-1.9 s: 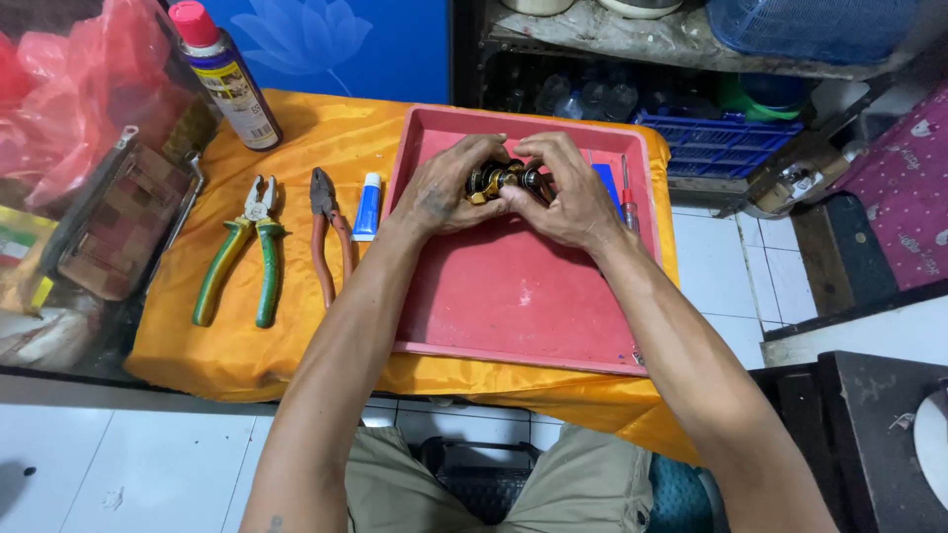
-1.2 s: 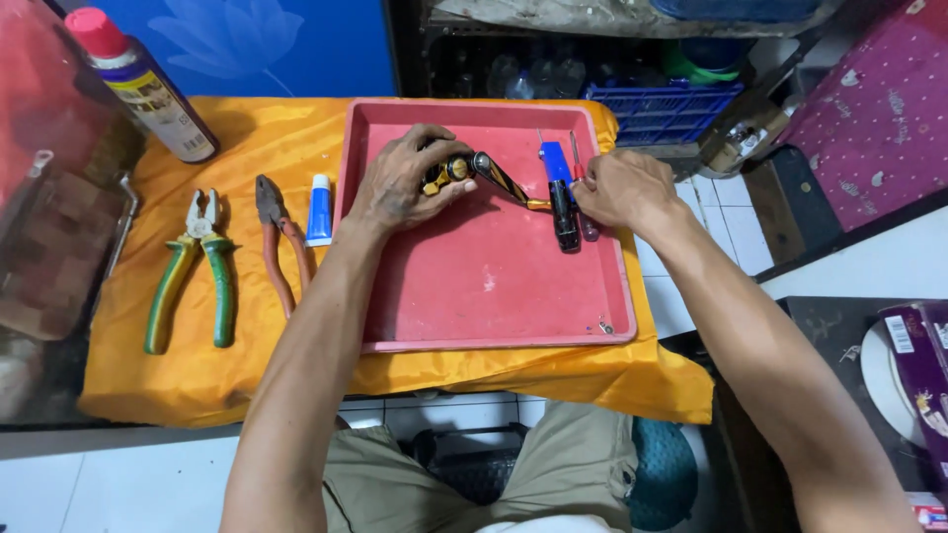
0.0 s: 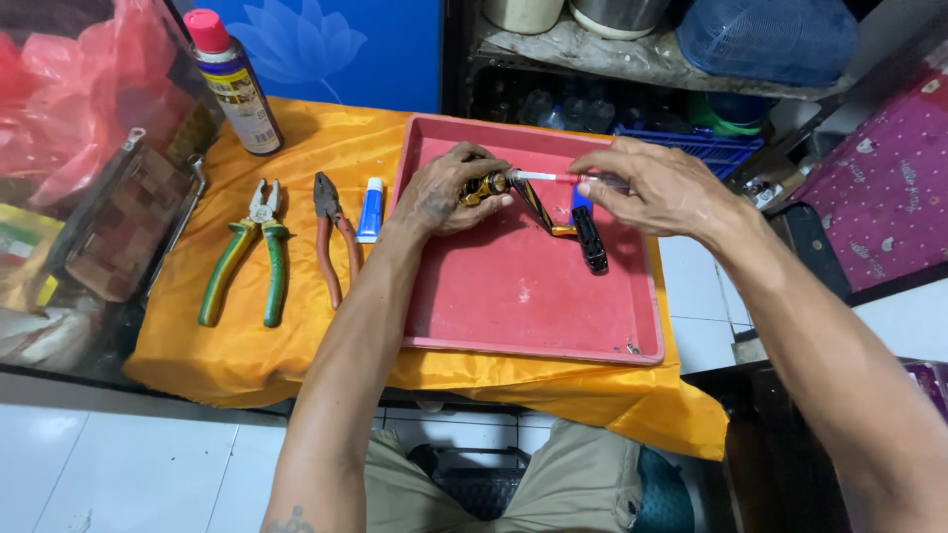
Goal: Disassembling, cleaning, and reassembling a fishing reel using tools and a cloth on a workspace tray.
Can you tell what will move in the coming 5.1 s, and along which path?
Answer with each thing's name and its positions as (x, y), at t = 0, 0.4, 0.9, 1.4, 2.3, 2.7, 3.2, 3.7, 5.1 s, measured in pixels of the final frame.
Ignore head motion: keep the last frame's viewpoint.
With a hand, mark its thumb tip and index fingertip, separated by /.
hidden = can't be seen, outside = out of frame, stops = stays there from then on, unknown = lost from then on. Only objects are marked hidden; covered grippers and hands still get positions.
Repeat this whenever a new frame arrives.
red screwdriver with clear handle: (578, 179) (571, 175) (566, 174) (566, 173) (557, 172) (554, 173) (565, 170) (558, 161) (563, 172)
right hand: (584, 184)/(570, 172) (578, 179)/(567, 168) (580, 182)/(577, 164) (574, 188)/(574, 158) (562, 183)/(588, 160) (561, 176)/(585, 165) (558, 173)/(593, 185) (563, 155)/(579, 144) (567, 183)/(588, 144)

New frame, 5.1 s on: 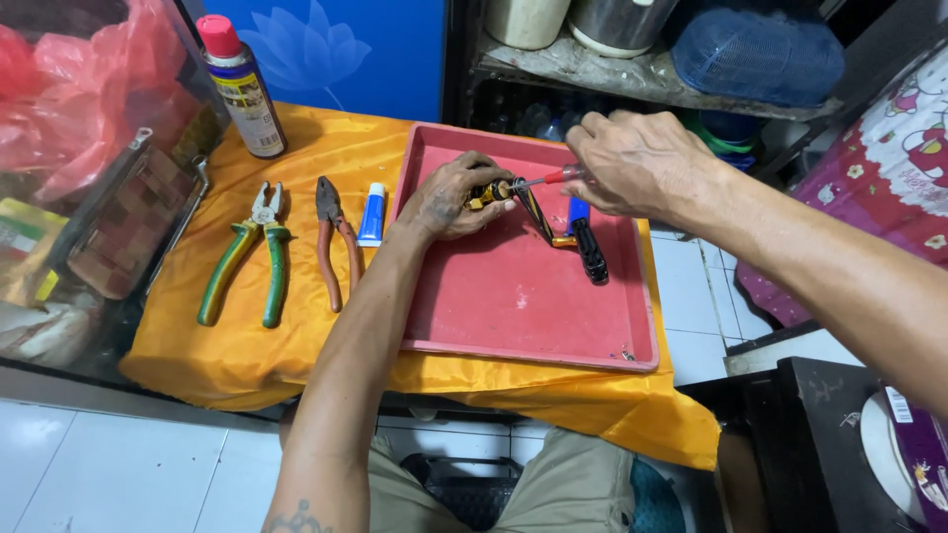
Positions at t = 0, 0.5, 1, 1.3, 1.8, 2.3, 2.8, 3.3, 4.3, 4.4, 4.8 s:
red screwdriver with clear handle: (569, 175) (567, 176) (566, 170) (568, 174) (619, 152) (607, 235) hidden hidden (631, 198) stops
small round gold cap: (502, 190) (501, 189) (502, 189) (502, 188) (505, 188) (506, 186) (505, 188) (505, 220) (506, 283) stops
right hand: (569, 189)/(590, 153) (572, 192)/(599, 159) (568, 178)/(597, 160) (566, 191)/(596, 161) (624, 179)/(648, 169) (595, 214)/(612, 198) (511, 202)/(509, 176) (517, 227)/(523, 208) (495, 200)/(494, 177) stops

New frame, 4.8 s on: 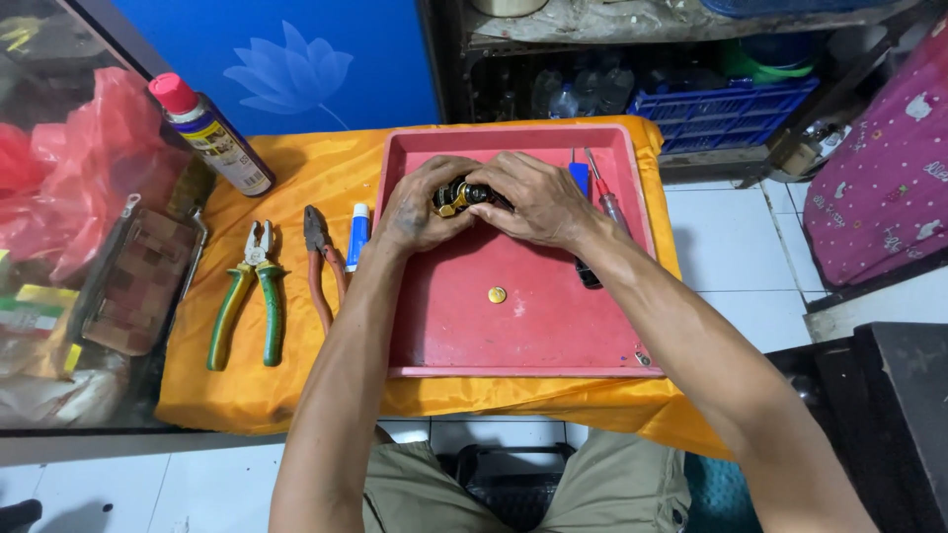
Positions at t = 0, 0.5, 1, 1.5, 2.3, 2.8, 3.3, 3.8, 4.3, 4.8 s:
red screwdriver with clear handle: (607, 197) (607, 197) (607, 197) (607, 197) (607, 197) (607, 197) (607, 197) (607, 197) (609, 199) (540, 174)
left hand: (479, 215)/(484, 166) (480, 216)/(485, 168) (484, 216)/(487, 166) (487, 216)/(488, 165) (486, 218)/(486, 161) (487, 225)/(469, 155) (484, 214)/(469, 162) stops
right hand: (473, 206)/(470, 181) (475, 208)/(471, 184) (477, 212)/(469, 183) (484, 194)/(471, 178) (481, 198)/(469, 178) (484, 201)/(474, 174) (496, 202)/(503, 198) (500, 198)/(507, 181) (599, 206)/(609, 182) (581, 187)/(557, 160)

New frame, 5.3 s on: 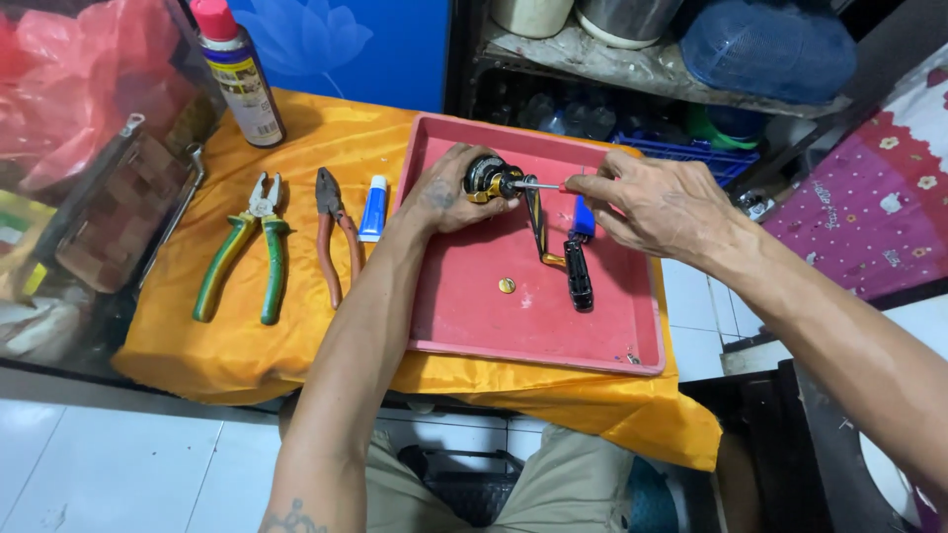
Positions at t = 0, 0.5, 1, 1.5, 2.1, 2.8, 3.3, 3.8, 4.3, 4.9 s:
right hand: (596, 210)/(580, 189) (594, 198)/(578, 190) (581, 183)/(579, 192) (578, 188)/(577, 198) (575, 193)/(573, 199) (579, 193)/(577, 199) (578, 196)/(574, 201) (577, 209)/(567, 208) (581, 198)/(571, 203) (566, 210)/(564, 204)

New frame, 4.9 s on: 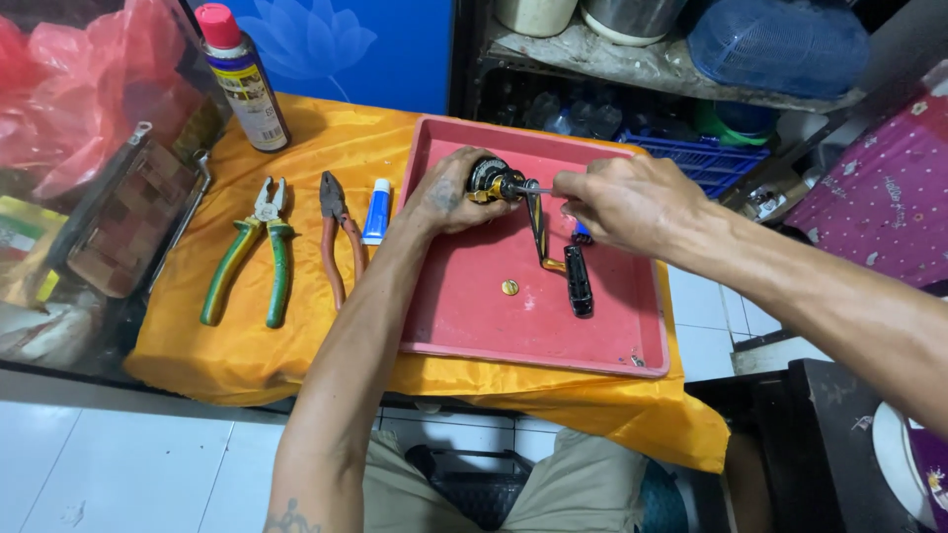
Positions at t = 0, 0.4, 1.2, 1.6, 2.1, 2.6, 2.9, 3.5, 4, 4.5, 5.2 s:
black and gold fishing reel: (496, 182) (496, 184) (495, 183) (499, 186) (479, 161) (470, 149) (503, 172) (487, 165) (494, 175) (471, 153) (493, 187)
left hand: (507, 211)/(497, 166) (507, 213)/(498, 166) (516, 217)/(503, 169) (518, 222)/(504, 168) (505, 191)/(492, 136) (495, 170)/(469, 115) (504, 198)/(495, 148) (493, 187)/(490, 134) (509, 198)/(502, 142) (495, 172)/(472, 119) (501, 219)/(504, 162)
right hand: (570, 211)/(569, 205) (567, 214)/(562, 206) (574, 213)/(570, 196) (590, 211)/(584, 189) (561, 213)/(557, 189) (525, 251)/(518, 210) (461, 215)/(447, 175) (500, 272)/(479, 246) (596, 84)/(609, 64) (544, 204)/(564, 150) (505, 207)/(507, 178)

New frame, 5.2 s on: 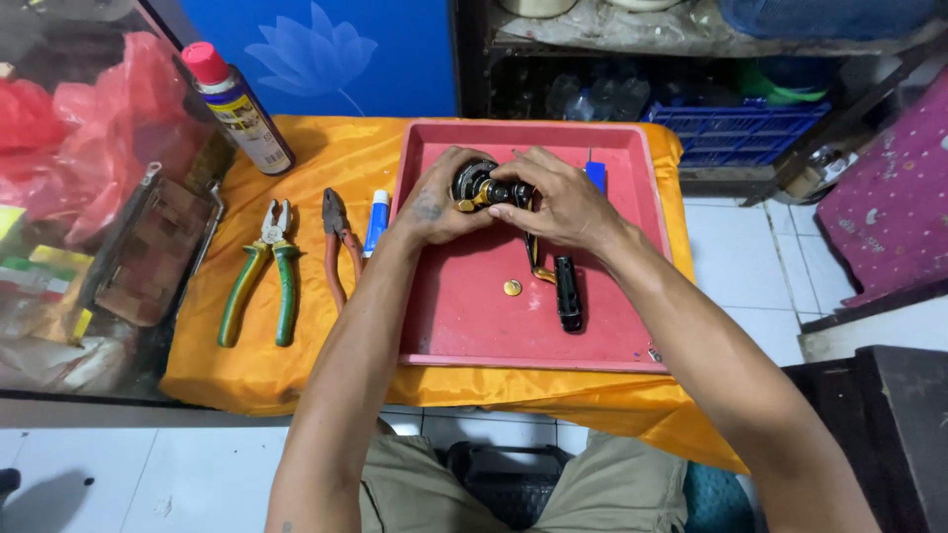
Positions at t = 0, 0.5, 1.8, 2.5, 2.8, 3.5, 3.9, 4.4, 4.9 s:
black and gold fishing reel: (483, 187) (494, 190) (483, 169) (489, 193) (478, 169) (487, 178) (472, 163) (484, 187) (475, 166)
left hand: (498, 218)/(495, 158) (505, 238)/(485, 165) (502, 205)/(472, 141) (512, 222)/(491, 158) (497, 203)/(470, 135) (503, 203)/(476, 141) (484, 185)/(458, 127) (500, 210)/(487, 149) (488, 193)/(462, 133)
right hand: (495, 208)/(494, 177) (509, 205)/(505, 173) (602, 126)/(622, 131) (495, 102)/(511, 74) (602, 168)/(618, 164) (591, 88)/(608, 83) (537, 280)/(532, 263) (486, 133)/(482, 111) (590, 172)/(596, 158)

